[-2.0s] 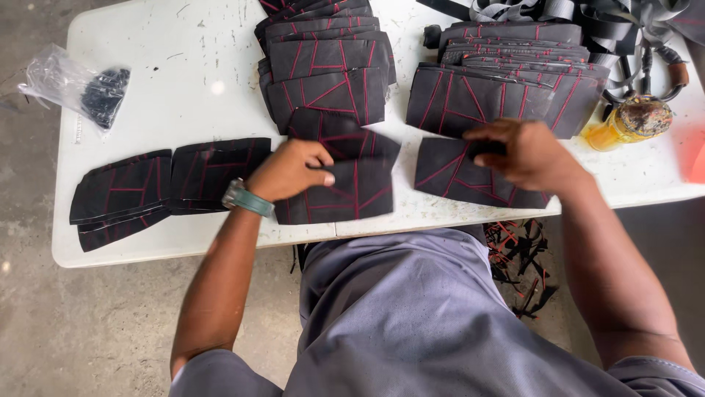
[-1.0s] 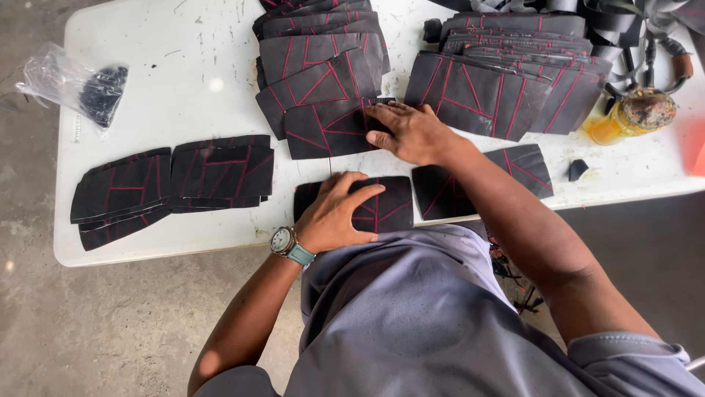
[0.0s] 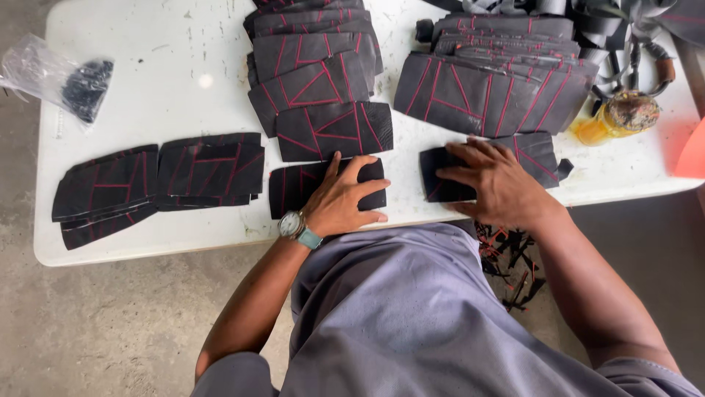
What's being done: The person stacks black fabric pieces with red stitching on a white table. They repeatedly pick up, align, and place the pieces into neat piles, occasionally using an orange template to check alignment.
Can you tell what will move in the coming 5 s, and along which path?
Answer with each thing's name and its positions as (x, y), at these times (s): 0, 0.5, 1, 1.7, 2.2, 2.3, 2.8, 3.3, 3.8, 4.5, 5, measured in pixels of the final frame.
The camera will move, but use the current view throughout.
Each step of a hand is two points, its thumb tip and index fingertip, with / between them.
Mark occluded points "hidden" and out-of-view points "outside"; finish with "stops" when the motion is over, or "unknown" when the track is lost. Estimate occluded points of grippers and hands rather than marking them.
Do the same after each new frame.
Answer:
black fabric piece with red stitching: (327, 187) (330, 187) (330, 189) (329, 186) (328, 190) (330, 191) (331, 188) (336, 188) (337, 182) (112, 143) (116, 181)
black fabric piece with red stitching: (489, 168) (457, 171) (455, 174) (454, 169) (453, 173) (455, 175) (455, 171) (462, 171) (461, 170) (255, 114) (214, 148)
small black fabric scrap: (564, 168) (564, 168) (564, 168) (564, 168) (564, 168) (564, 168) (555, 183) (580, 171) stops
left hand: (384, 221)/(385, 184) (383, 214)/(388, 198) (384, 214)/(388, 198) (384, 202)/(389, 201) (385, 202)/(389, 204) (387, 202)/(391, 202) (391, 202)/(393, 200) (387, 208)/(390, 197) (345, 227)/(350, 157) (118, 215)/(78, 117) (326, 174)/(332, 120)
right hand: (449, 206)/(439, 172) (415, 208)/(404, 191) (412, 212)/(401, 196) (404, 201)/(401, 198) (398, 205)/(397, 201) (401, 205)/(395, 195) (560, 190)/(553, 174) (418, 208)/(409, 192) (459, 214)/(446, 141) (301, 177)/(253, 53) (452, 133)/(448, 67)

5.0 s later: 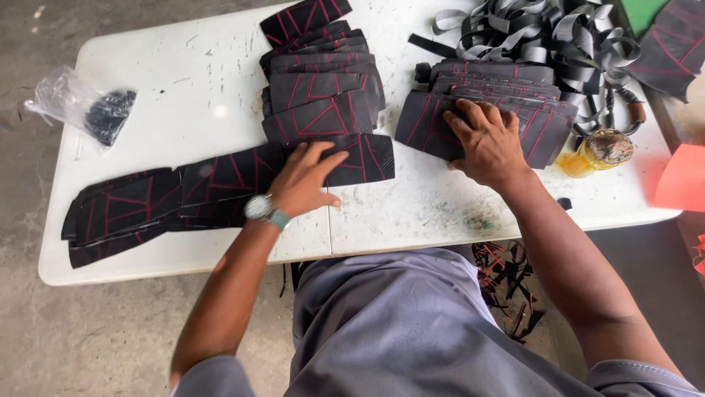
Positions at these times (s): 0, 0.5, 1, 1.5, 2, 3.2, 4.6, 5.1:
black fabric piece with red stitching: (339, 159) (347, 154) (335, 113) (348, 209) (347, 200) stops
black fabric piece with red stitching: (458, 127) (473, 93) (517, 79) (465, 197) (467, 195) (462, 192) (463, 195) (463, 199)
left hand: (332, 203)/(340, 153) (373, 176)/(373, 157) (310, 110)/(311, 100) (381, 235)/(385, 203) (386, 227)/(400, 217) (384, 219)/(400, 216) (392, 214)/(400, 204) (359, 233)/(360, 177)
right hand: (449, 168)/(445, 110) (513, 108)/(503, 94) (570, 98)/(565, 81) (428, 229)/(418, 195) (428, 227)/(414, 208) (425, 224)/(405, 213) (408, 227)/(394, 211) (483, 238)/(469, 176)

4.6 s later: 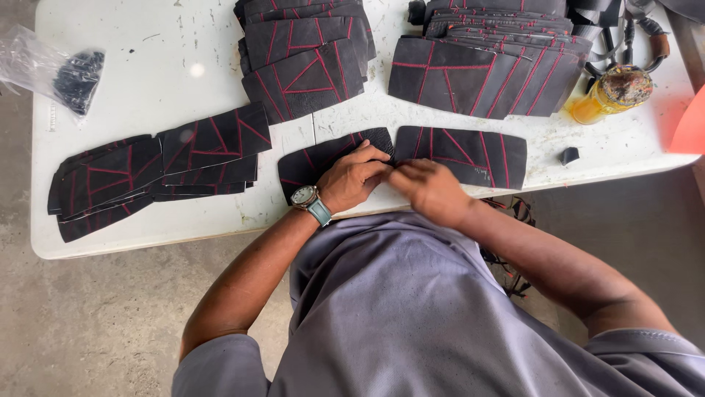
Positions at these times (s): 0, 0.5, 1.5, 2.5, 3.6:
black fabric piece with red stitching: (335, 163) (336, 164) (96, 176) stops
black fabric piece with red stitching: (460, 157) (460, 160) (204, 159) stops
black fabric piece with red stitching: (303, 79) (303, 79) (306, 81) (332, 185) (337, 164)
black fabric piece with red stitching: (449, 76) (449, 76) (456, 79) (449, 177) (455, 149)
black fabric piece with red stitching and orange back: hidden hidden hidden (409, 104) (497, 14)
left hand: (384, 180)/(393, 169) (349, 202)/(348, 141) (326, 126)/(318, 69) (356, 212)/(356, 195) (425, 180)/(430, 162)
right hand: (401, 193)/(386, 176) (480, 202)/(466, 135) (451, 117)/(437, 74) (441, 217)/(436, 185) (509, 46)/(489, 20)

